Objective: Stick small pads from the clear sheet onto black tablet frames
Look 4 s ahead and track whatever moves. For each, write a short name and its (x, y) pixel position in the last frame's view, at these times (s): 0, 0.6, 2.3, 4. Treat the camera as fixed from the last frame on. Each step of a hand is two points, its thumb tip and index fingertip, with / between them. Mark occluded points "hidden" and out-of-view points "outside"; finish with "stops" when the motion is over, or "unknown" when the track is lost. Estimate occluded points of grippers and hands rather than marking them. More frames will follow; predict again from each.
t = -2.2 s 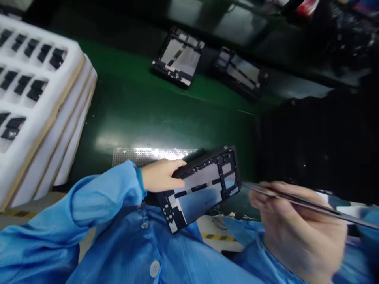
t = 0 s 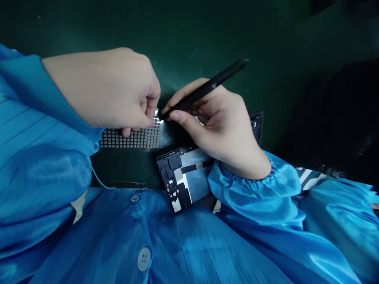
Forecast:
black tweezers: (204, 89) (256, 157) (325, 141) (343, 134)
left hand: (146, 115)/(139, 120) (153, 116)/(133, 113) (148, 117)/(135, 109) (152, 117)/(134, 109)
right hand: (161, 113)/(169, 104) (211, 152)/(219, 146) (251, 132)/(263, 124) (257, 124)/(264, 119)

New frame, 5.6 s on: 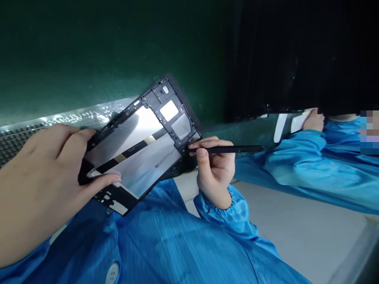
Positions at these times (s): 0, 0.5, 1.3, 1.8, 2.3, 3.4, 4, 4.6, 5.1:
black tweezers: (228, 149) (201, 184) hidden hidden hidden (4, 115) (92, 191) (20, 128) (106, 178)
right hand: (197, 150)/(200, 147) (188, 182)/(184, 188) unknown

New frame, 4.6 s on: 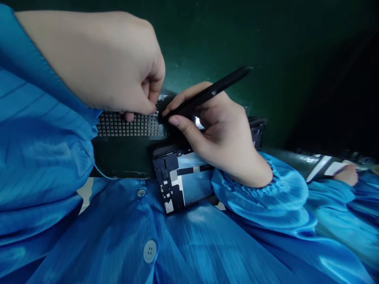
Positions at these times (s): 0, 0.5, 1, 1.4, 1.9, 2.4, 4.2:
black tweezers: (207, 93) (256, 164) (222, 104) (205, 93) (319, 147) (248, 111) (318, 109)
right hand: (165, 118)/(168, 109) (213, 160)/(223, 154) (178, 133)/(180, 124) (176, 118)/(182, 111) (263, 135)/(270, 135) (199, 135)/(200, 127) (253, 121)/(252, 114)

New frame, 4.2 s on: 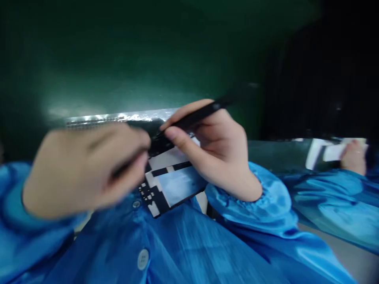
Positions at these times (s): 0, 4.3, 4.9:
black tweezers: (204, 112) hidden (299, 76)

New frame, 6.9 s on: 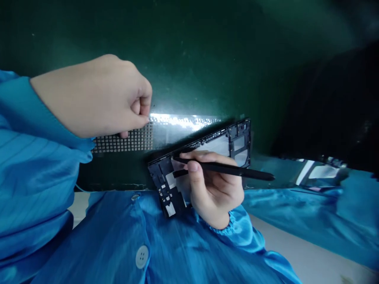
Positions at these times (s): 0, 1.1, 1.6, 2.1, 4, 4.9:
black tweezers: (225, 168) (226, 165) (226, 157) (219, 188) (250, 172) (306, 114)
right hand: (190, 164)/(196, 160) (186, 163)/(195, 154) (190, 159)/(195, 151) (180, 172)/(182, 163) (190, 159)/(199, 147) (245, 114)/(247, 120)

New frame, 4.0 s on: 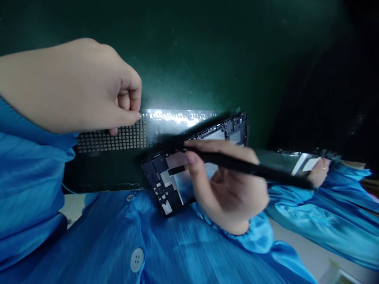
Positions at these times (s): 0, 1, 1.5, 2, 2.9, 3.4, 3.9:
black tweezers: (246, 166) (305, 101) (279, 135) (215, 86) (297, 126) (300, 131) (190, 100)
right hand: (183, 155)/(192, 141) (240, 104)/(242, 111) (236, 128)/(242, 124) (163, 127)/(167, 117) (255, 119)/(270, 117) (242, 125)/(251, 120) (145, 134)/(153, 119)

